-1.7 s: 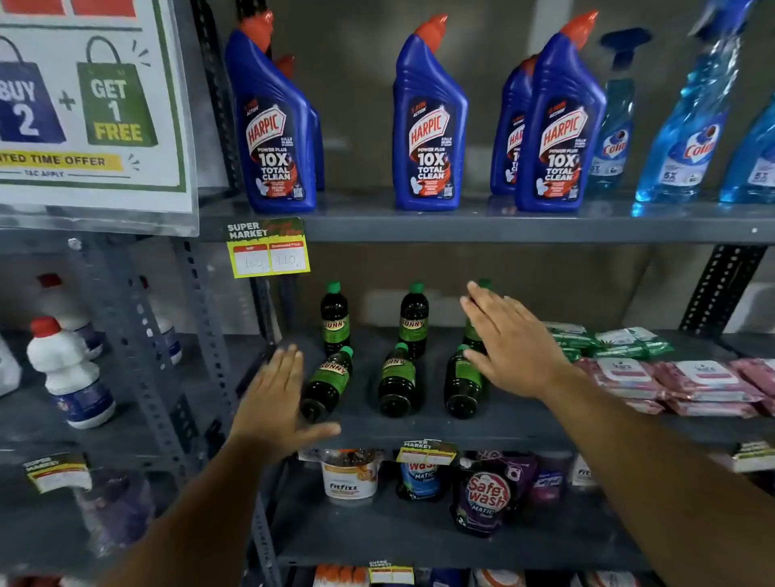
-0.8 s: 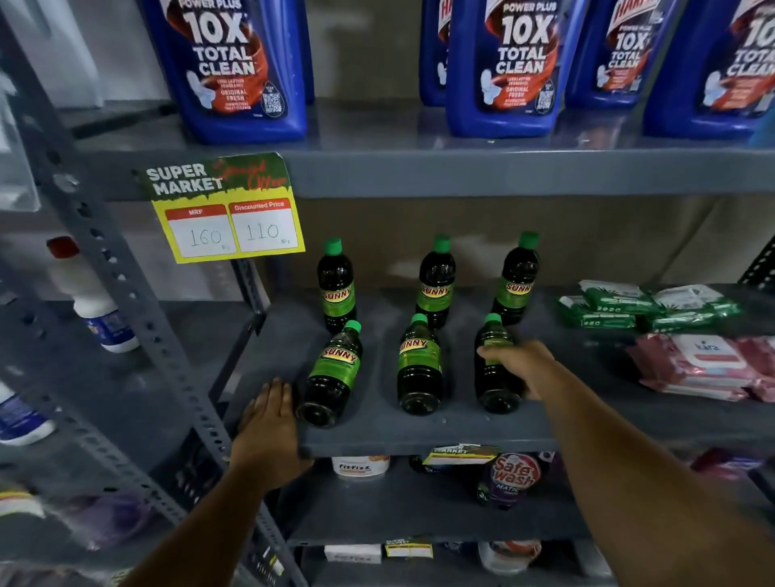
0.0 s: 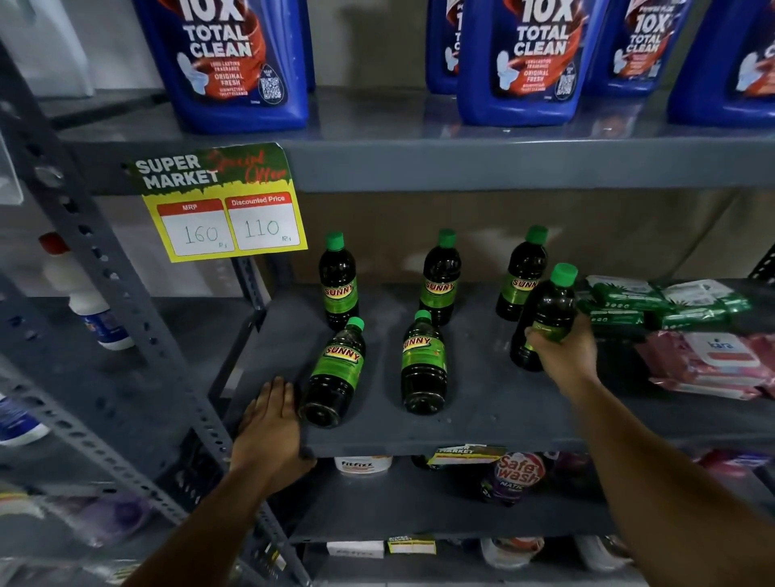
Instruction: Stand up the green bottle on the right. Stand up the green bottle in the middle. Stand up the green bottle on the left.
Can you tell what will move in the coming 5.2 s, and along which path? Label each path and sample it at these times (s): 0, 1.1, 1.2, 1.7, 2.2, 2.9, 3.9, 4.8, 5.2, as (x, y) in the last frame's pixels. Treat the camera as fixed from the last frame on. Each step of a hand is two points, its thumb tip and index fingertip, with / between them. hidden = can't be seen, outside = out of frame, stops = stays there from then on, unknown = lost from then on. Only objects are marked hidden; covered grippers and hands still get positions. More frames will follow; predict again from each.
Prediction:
dark Sunny bottle with green cap: (424, 364) (449, 344) (455, 339) (458, 327) stops
dark Sunny bottle with green cap: (335, 373) (335, 373) (335, 373) (335, 373) (335, 373) (346, 357) (339, 330) (338, 339) (338, 354)
right hand: (527, 334)/(545, 313) (425, 341)/(468, 334) (432, 334)/(468, 329) (419, 333)/(475, 314) (337, 359)/(381, 338) (325, 344)/(364, 336) (318, 373)/(373, 315) (319, 389)/(351, 351) (326, 405)/(347, 370)

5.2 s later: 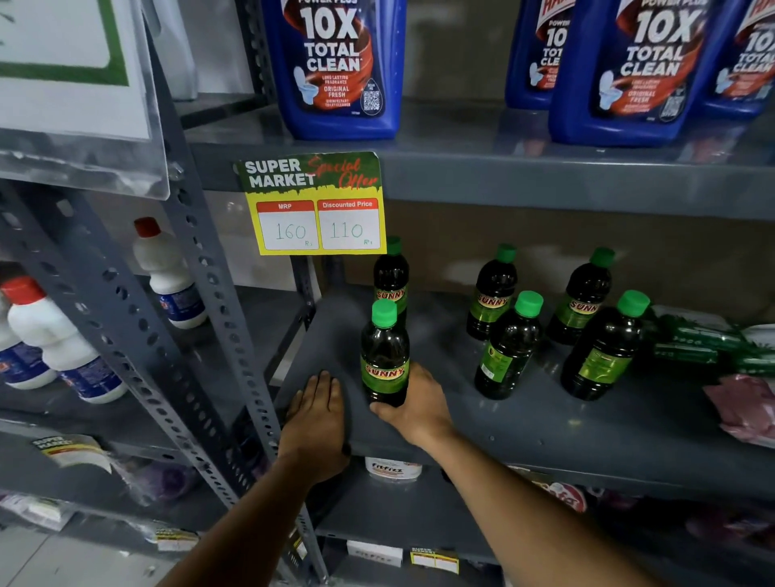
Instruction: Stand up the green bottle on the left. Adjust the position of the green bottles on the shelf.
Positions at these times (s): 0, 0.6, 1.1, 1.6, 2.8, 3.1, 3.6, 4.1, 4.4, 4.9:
dark Sunny bottle with green cap: (608, 347) (608, 347) (608, 347) (608, 347) (608, 347) (608, 346) (612, 342) (605, 346) (606, 344) (620, 368)
dark Sunny bottle with green cap: (510, 346) (510, 346) (510, 346) (507, 346) (510, 388) stops
dark Sunny bottle with green cap: (385, 357) (373, 380) stops
right hand: (369, 406)/(392, 374) (377, 418)/(428, 363) (474, 369)/(533, 345) (481, 381)/(512, 359) (475, 433)/(527, 389) (569, 375)/(647, 373) (571, 371)/(623, 356) (573, 375)/(621, 352) (561, 375)/(619, 351) (576, 404)/(615, 389)

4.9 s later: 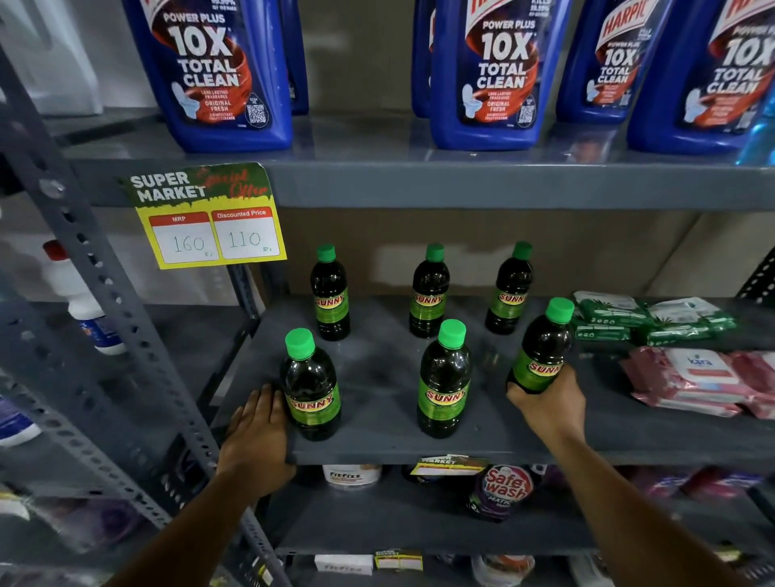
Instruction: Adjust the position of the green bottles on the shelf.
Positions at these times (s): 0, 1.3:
dark Sunny bottle with green cap: (542, 351) (561, 381)
right hand: (509, 389)/(542, 371) (516, 418)/(577, 387)

